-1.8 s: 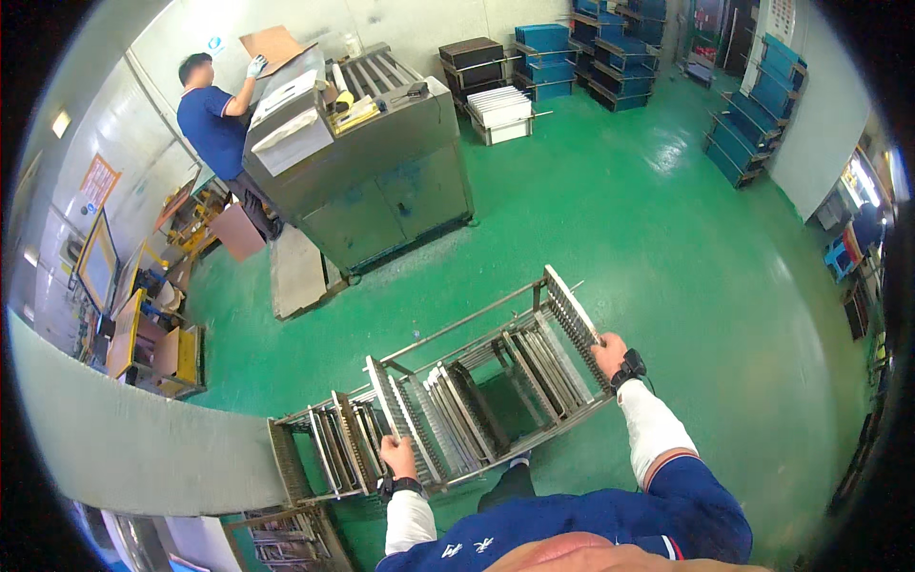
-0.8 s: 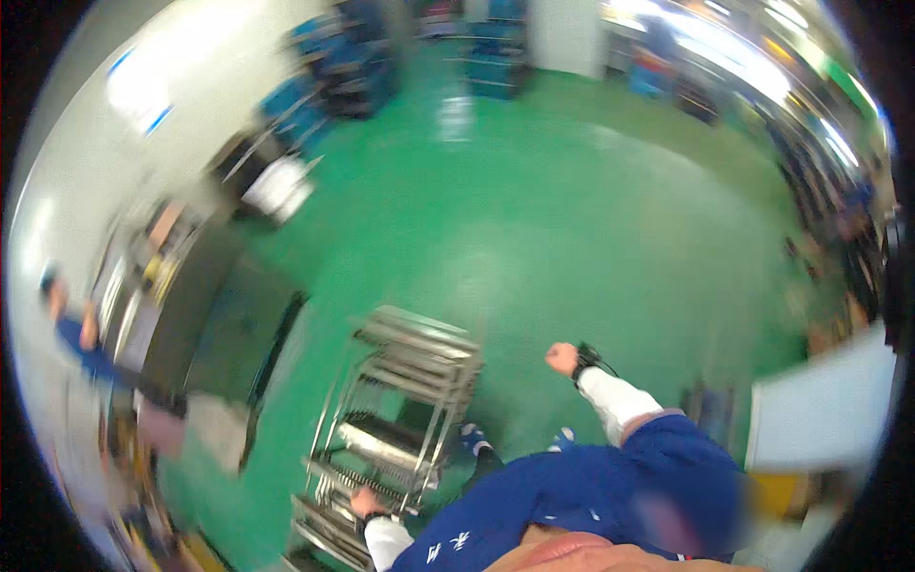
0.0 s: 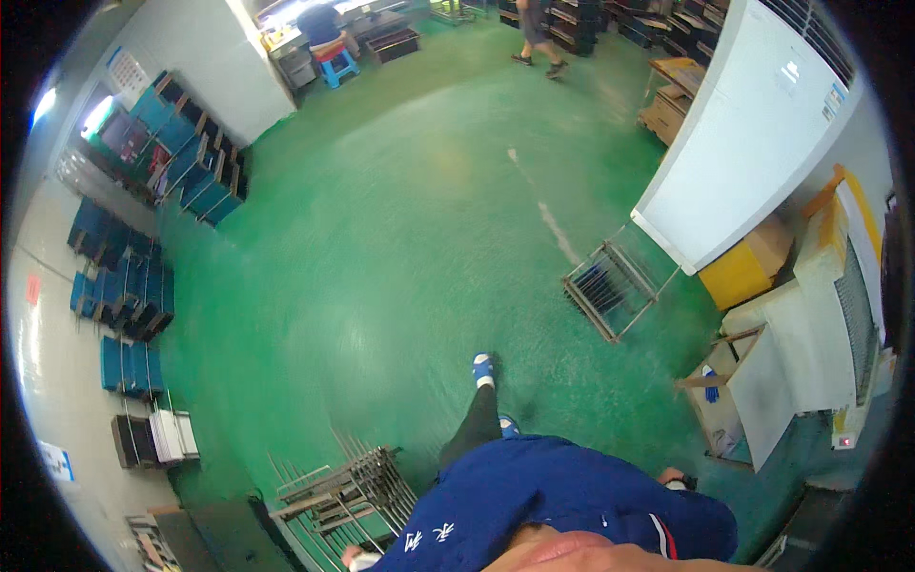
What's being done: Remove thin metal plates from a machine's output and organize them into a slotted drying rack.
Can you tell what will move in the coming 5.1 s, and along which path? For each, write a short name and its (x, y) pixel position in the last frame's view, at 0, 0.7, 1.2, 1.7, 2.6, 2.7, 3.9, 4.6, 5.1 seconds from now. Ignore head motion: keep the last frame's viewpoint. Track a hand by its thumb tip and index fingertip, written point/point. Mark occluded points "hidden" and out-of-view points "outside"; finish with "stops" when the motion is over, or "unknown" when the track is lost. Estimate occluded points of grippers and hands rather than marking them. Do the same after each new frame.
slotted metal plate rack with side handles: (610, 290) (610, 290) (610, 290) (610, 290) (610, 290) (610, 290) (625, 294) (677, 271) (717, 296)
left hand: (358, 537)/(351, 540) (575, 281)/(575, 278) (373, 327)/(369, 327) (658, 242)/(654, 242) (666, 266)/(662, 265) (667, 269)/(663, 269) (592, 301)/(592, 305) (645, 236)/(646, 240) (678, 241)/(680, 248)
right hand: (660, 479)/(666, 480) (531, 236)/(530, 235) (631, 521)/(636, 522) (682, 242)/(680, 243) (662, 224)/(660, 227) (661, 229)/(660, 232) (663, 283)/(663, 291) (717, 292)/(716, 300) (752, 321)/(747, 331)

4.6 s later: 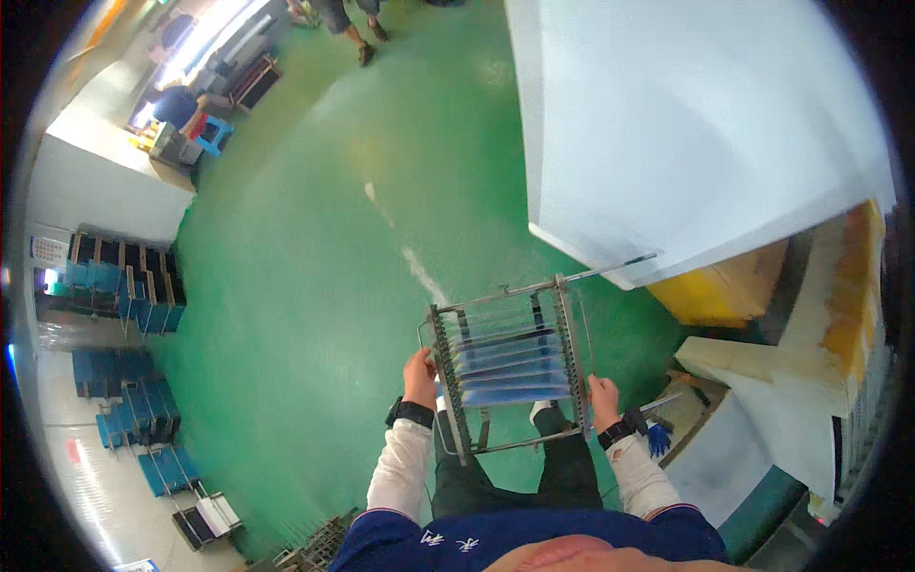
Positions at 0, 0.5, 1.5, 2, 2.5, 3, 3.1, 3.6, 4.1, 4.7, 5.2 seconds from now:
slotted metal plate rack with side handles: (508, 369) (544, 431) (685, 495) (709, 485) (722, 491) stops
blue copper-edged plate: hidden hidden hidden hidden hidden hidden hidden (774, 486) (768, 462) (796, 428) (855, 382)
blue copper-edged plate: hidden hidden hidden hidden (677, 490) (690, 474) (699, 478) (763, 473) (758, 458) (779, 454) (830, 411)
blue copper-edged plate: hidden hidden hidden hidden hidden hidden hidden hidden hidden (723, 493) (808, 503)
left hand: (425, 349)/(427, 355) (423, 404)/(432, 408) (667, 442)/(663, 448) (699, 426)/(693, 425) (661, 467)/(656, 457) (644, 488)/(640, 479) (651, 491)/(647, 482) (734, 510)/(731, 504) (743, 485)/(745, 476) (762, 477)/(760, 469) (828, 427)/(821, 410)
right hand: (593, 377)/(592, 387) (626, 454)/(620, 462) (699, 529)/(688, 528) (718, 513)/(710, 516) (686, 507)/(691, 498) (684, 503)/(684, 501) (692, 511)/(693, 509) (784, 509)/(777, 513) (736, 486)/(734, 485) (698, 492)/(699, 491) (786, 501)/(785, 499)

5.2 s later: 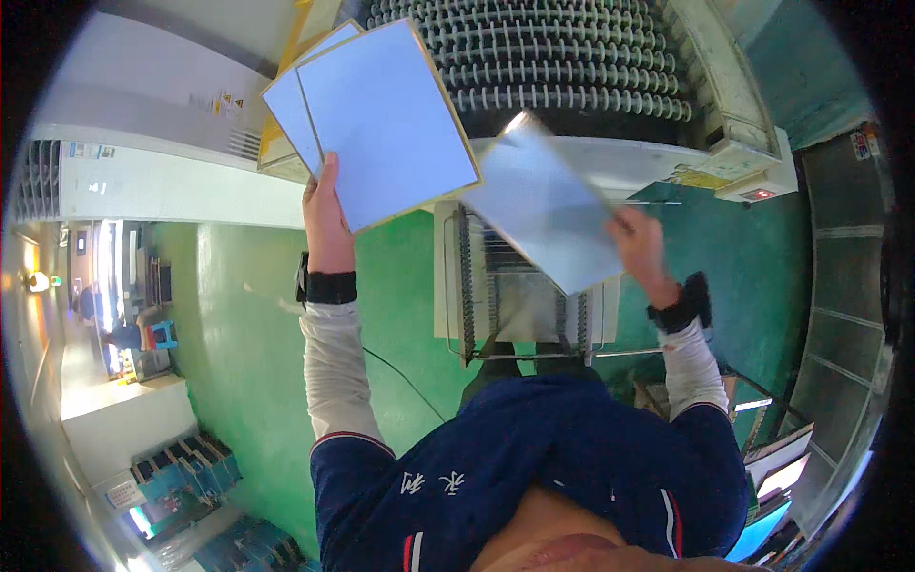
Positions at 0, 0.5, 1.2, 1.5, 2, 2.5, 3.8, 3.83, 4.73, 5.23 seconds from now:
blue copper-edged plate: (317, 103) (425, 61) (409, 59) (408, 46) (404, 54) (411, 48) (429, 7) (428, 5) outside outside
blue copper-edged plate: (389, 124) (483, 64) (506, 46) (493, 38) (504, 39) (504, 35) (533, 6) (534, 4) outside (540, 1)
blue copper-edged plate: (546, 204) (600, 63) (609, 27) (597, 14) (597, 14) (597, 14) (616, 48) (617, 47) (624, 51) (561, 60)
left hand: (335, 157)/(344, 152) (423, 84)/(421, 74) (410, 89)/(384, 72) (431, 92)/(403, 68) (415, 101)/(391, 76) (421, 97)/(402, 70) (494, 54)/(484, 25) (496, 53)/(485, 24) (535, 46)/(515, 16) (510, 87)/(498, 54)
right hand: (611, 225)/(616, 224) (650, 81)/(653, 67) (603, 86)/(610, 57) (549, 93)/(547, 60) (551, 90)/(551, 64) (544, 88)/(544, 64) (591, 123)/(607, 88) (592, 123)/(608, 89) (601, 149)/(615, 108) (546, 160)/(542, 121)

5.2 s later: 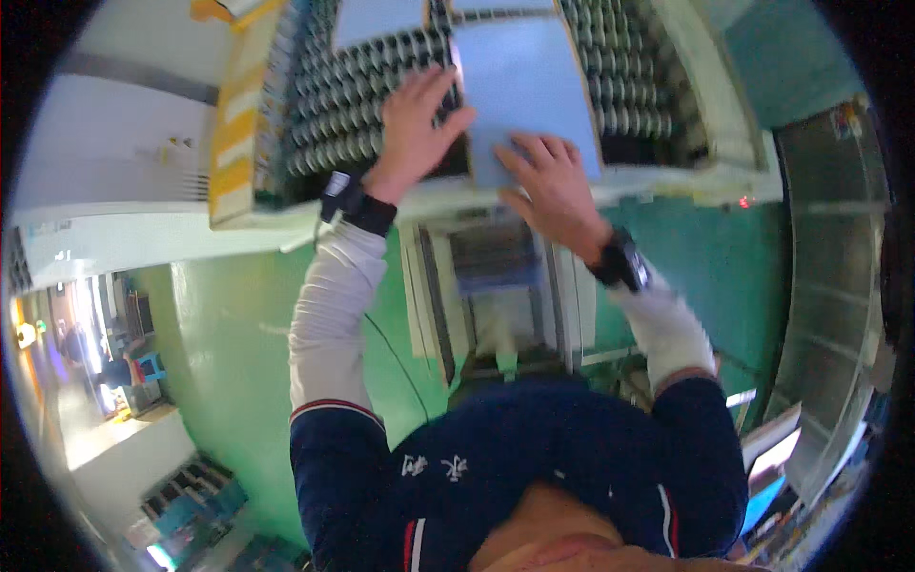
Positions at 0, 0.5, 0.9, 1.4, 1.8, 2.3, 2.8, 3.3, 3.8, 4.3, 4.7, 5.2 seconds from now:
blue copper-edged plate: (526, 97) (396, 161) (373, 152) (358, 111) (366, 82) (382, 65) (389, 55) hidden hidden hidden hidden hidden
blue copper-edged plate: hidden (478, 298) (492, 287) (484, 296) (545, 118) (507, 52) (526, 39) (537, 82) (537, 82) (537, 82) (537, 82) hidden
left hand: (468, 112)/(453, 73) (383, 154)/(372, 119) (365, 166)/(352, 135) (359, 156)/(351, 127) (368, 136)/(364, 107) (389, 125)/(384, 97) (403, 120)/(395, 92) (358, 229)/(350, 210) (415, 361)/(408, 351) (427, 365)/(422, 356) (434, 349)/(429, 340) (440, 339)/(436, 331)
right hand: (512, 195)/(506, 153) (501, 298)/(503, 289) (525, 294)/(524, 285) (534, 301)/(527, 297) (630, 151)/(629, 144) (572, 115)/(571, 89) (535, 101)/(542, 70) (505, 288)/(501, 271) (513, 287)/(509, 280) (521, 284)/(515, 279) stops

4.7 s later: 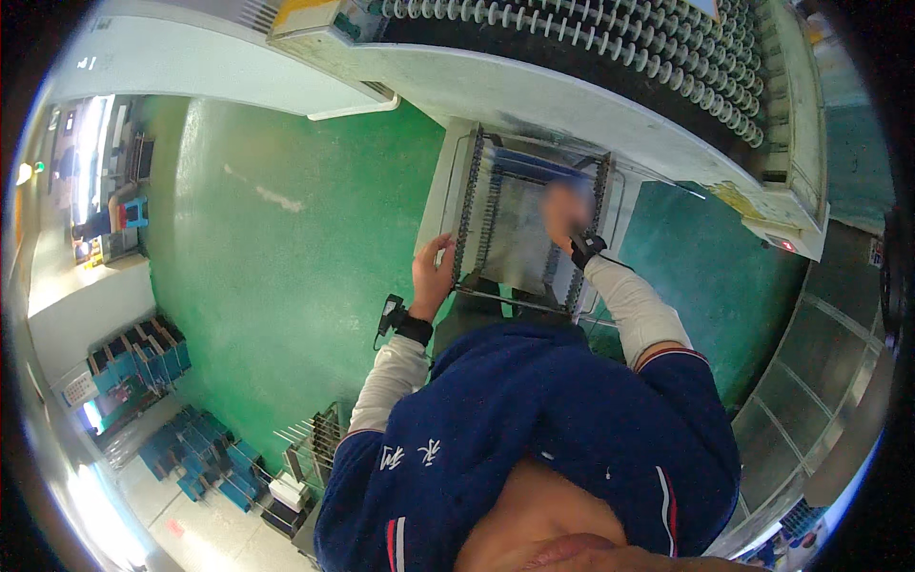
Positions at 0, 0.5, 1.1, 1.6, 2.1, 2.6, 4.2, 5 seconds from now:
blue copper-edged plate: hidden hidden (535, 202) (544, 195) (544, 141) (498, 12) outside hidden
blue copper-edged plate: hidden hidden hidden (539, 181) (538, 116) (618, 22) outside outside
left hand: (450, 249)/(448, 238) (459, 241)/(457, 231) (458, 238)/(447, 216) (465, 241)/(447, 209) (484, 217)/(465, 184) (471, 32)/(480, 28) (449, 231)/(449, 225) (471, 223)/(455, 199)
right hand: (550, 213)/(550, 208) (554, 216)/(549, 207) (564, 215)/(561, 209) (568, 214)/(562, 205) (618, 172)/(620, 175) (672, 50)/(667, 50) (556, 187)/(558, 179) (570, 191)/(569, 186)

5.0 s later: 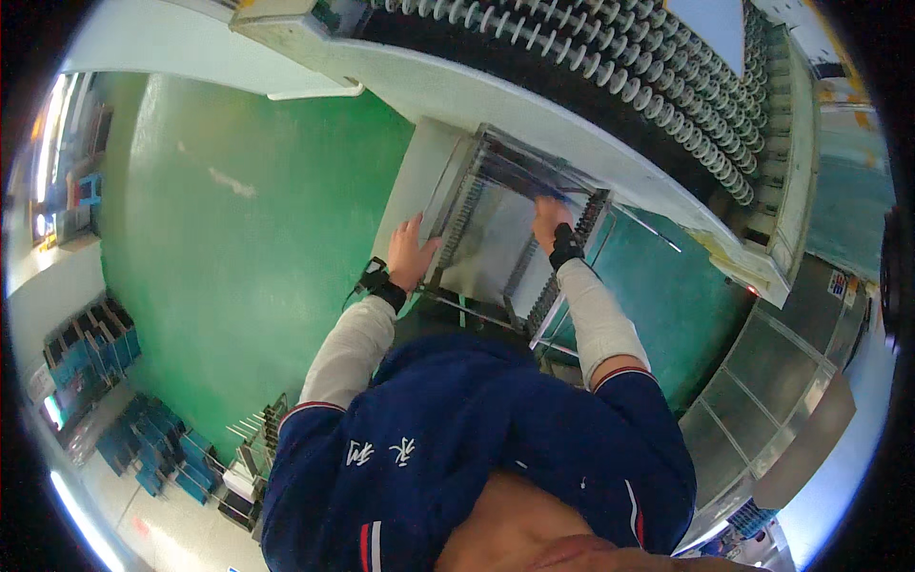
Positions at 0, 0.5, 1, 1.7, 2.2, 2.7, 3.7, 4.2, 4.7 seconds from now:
blue copper-edged plate: (520, 186) (513, 190) (560, 106) (557, 20) (548, 20) stops
blue copper-edged plate: (525, 180) (518, 185) (661, 105) (701, 100) (711, 26) stops
pair of blue copper-edged plates: hidden hidden hidden hidden hidden (522, 170) (529, 163) (569, 123) (615, 107)
left hand: (435, 240)/(419, 213) (435, 242)/(416, 214) (509, 166)/(513, 151) (536, 74)/(520, 14) (471, 50)/(455, 10) (424, 242)/(411, 220) (438, 242)/(418, 228) (477, 175)/(489, 172) (528, 137)/(538, 141)
right hand: (539, 211)/(538, 205) (563, 222)/(565, 218) (678, 147)/(662, 146) (668, 142)/(692, 118) (606, 198)/(601, 169) (528, 202)/(529, 183) (575, 207)/(580, 211) (636, 135)/(626, 138) (680, 130)/(666, 124)

